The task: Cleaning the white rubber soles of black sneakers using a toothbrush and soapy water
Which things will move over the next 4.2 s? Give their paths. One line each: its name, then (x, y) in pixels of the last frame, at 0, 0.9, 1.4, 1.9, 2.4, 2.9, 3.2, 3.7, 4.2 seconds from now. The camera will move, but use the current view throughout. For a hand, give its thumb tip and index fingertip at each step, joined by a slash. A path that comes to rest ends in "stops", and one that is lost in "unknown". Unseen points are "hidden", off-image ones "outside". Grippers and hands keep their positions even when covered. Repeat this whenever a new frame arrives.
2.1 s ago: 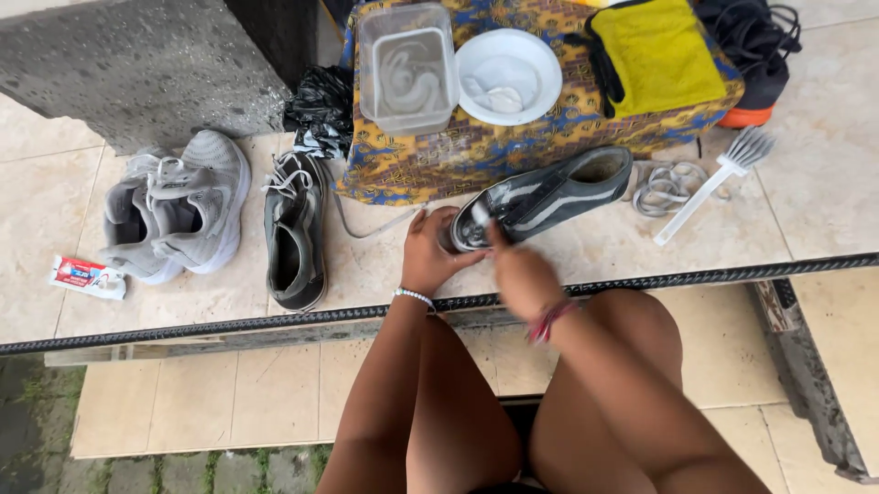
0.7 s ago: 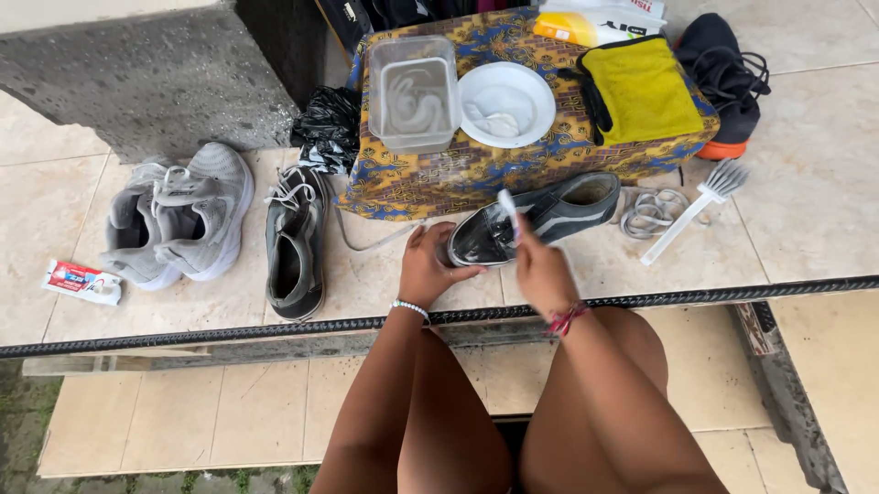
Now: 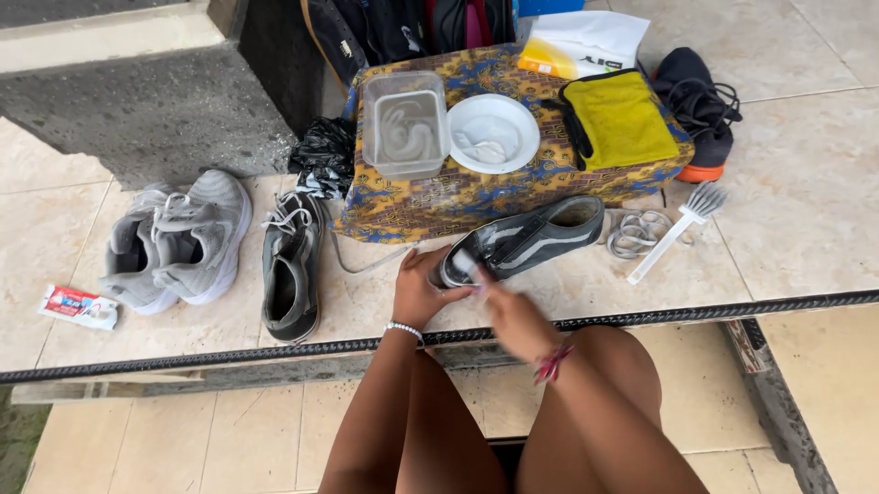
white and purple toothbrush: (479, 277) (501, 252) (473, 282) (464, 289) (499, 253) (489, 271) (490, 270) (490, 260) (487, 267)
left hand: (474, 292)/(452, 250) (481, 293)/(455, 241) (476, 284)/(456, 240) (476, 289)/(457, 236) (481, 294)/(446, 230) (483, 294)/(450, 233) stops
right hand: (493, 303)/(474, 277) (510, 273)/(498, 241) (483, 318)/(470, 276) (479, 312)/(454, 274) (504, 286)/(496, 246) (499, 294)/(485, 264) stops

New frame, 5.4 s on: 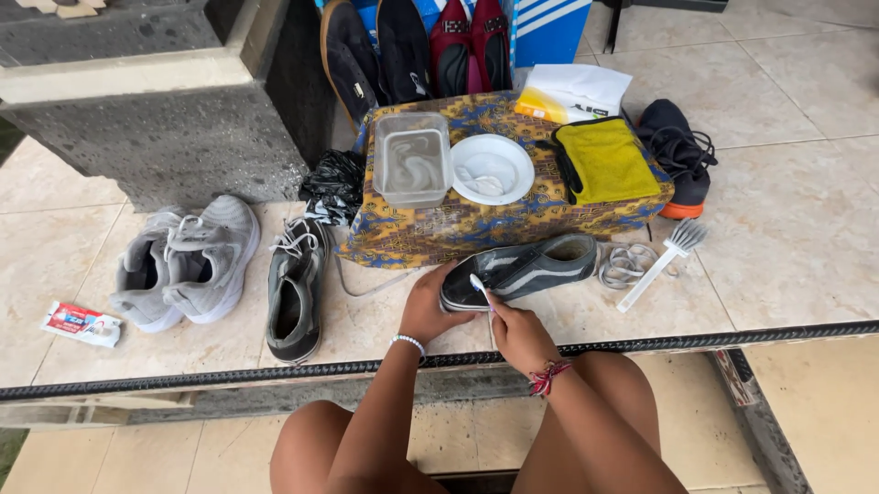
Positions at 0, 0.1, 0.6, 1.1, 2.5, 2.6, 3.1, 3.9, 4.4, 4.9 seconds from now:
white and purple toothbrush: (486, 296) (488, 297) (494, 287) (485, 298) (495, 285) (488, 289) (471, 302) (504, 283) (488, 298) (515, 289)
right hand: (499, 318)/(484, 297) (498, 319)/(484, 294) (506, 310)/(492, 285) (498, 319)/(482, 296) (504, 302)/(490, 277) (494, 310)/(481, 293) (478, 328)/(464, 322) (512, 297)/(499, 276) (495, 323)/(482, 318) (527, 312)/(512, 272)

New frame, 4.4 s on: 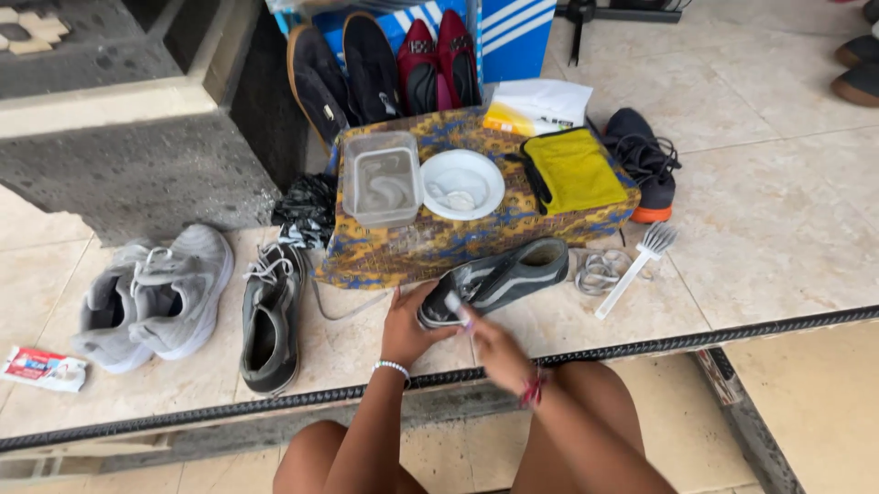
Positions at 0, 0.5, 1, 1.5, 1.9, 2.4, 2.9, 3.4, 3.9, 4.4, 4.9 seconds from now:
white and purple toothbrush: (466, 317) (492, 307) (467, 328) (478, 325) (468, 323) (465, 319) (450, 313) (458, 317) (475, 307) (463, 313) (467, 320)
right hand: (475, 342)/(461, 338) (505, 329)/(488, 289) (484, 348)/(462, 318) (500, 344)/(474, 321) (490, 334)/(466, 325) (487, 327)/(461, 320) (465, 323)/(444, 316) (471, 324)/(451, 317) (493, 316)/(473, 307) (476, 322)/(458, 313) (488, 331)/(466, 322)

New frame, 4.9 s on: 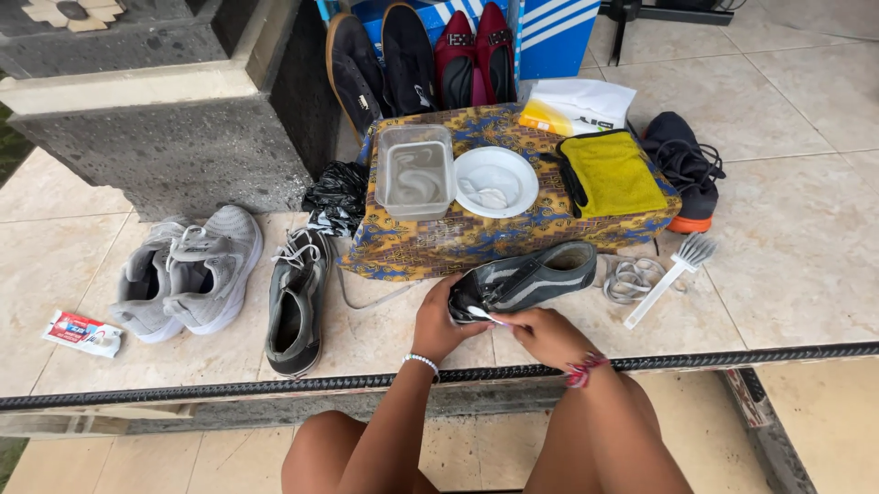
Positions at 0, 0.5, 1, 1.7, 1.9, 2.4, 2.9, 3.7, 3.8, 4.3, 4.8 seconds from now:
white and purple toothbrush: (493, 318) (498, 320) (498, 311) (486, 320) (485, 319) (480, 321) (491, 318) (496, 313) (489, 320) (497, 295) (478, 315)
right hand: (515, 331)/(492, 320) (514, 329)/(493, 317) (520, 323)/(498, 311) (502, 331)/(483, 324) (500, 332)/(483, 323) (492, 332)/(477, 323) (508, 326)/(490, 316) (513, 322)/(496, 322) (504, 329)/(493, 333) (512, 310)/(491, 299) (491, 329)/(472, 326)

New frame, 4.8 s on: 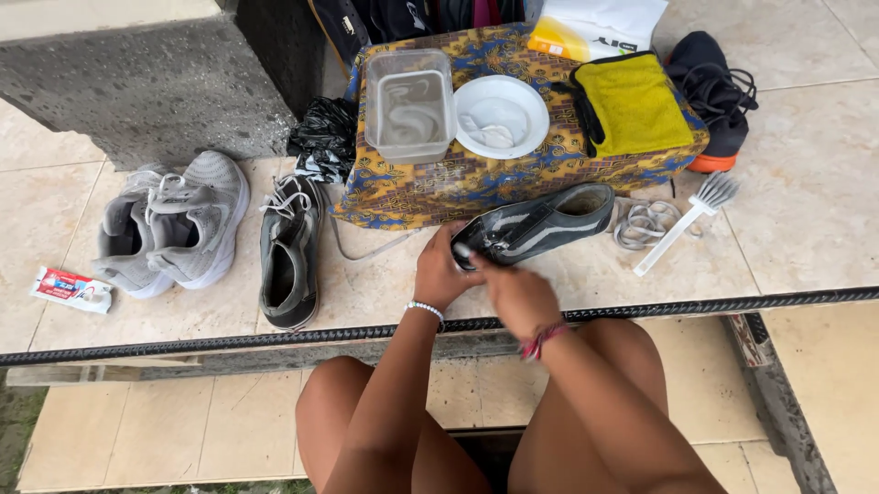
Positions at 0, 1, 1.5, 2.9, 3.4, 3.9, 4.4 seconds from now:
white and purple toothbrush: (479, 262) (478, 261) (479, 273) (478, 272) (499, 241) (498, 250) (497, 250)
left hand: (491, 270)/(464, 226) (495, 278)/(457, 206) (486, 284)/(454, 209) (479, 266)/(466, 218) (501, 283)/(471, 221) (501, 280)/(468, 216) (498, 275)/(465, 222)
right hand: (493, 277)/(473, 274) (493, 285)/(470, 258) (496, 289)/(471, 275) (490, 302)/(473, 279) (519, 268)/(502, 237) (517, 266)/(505, 235) (526, 268)/(496, 242)

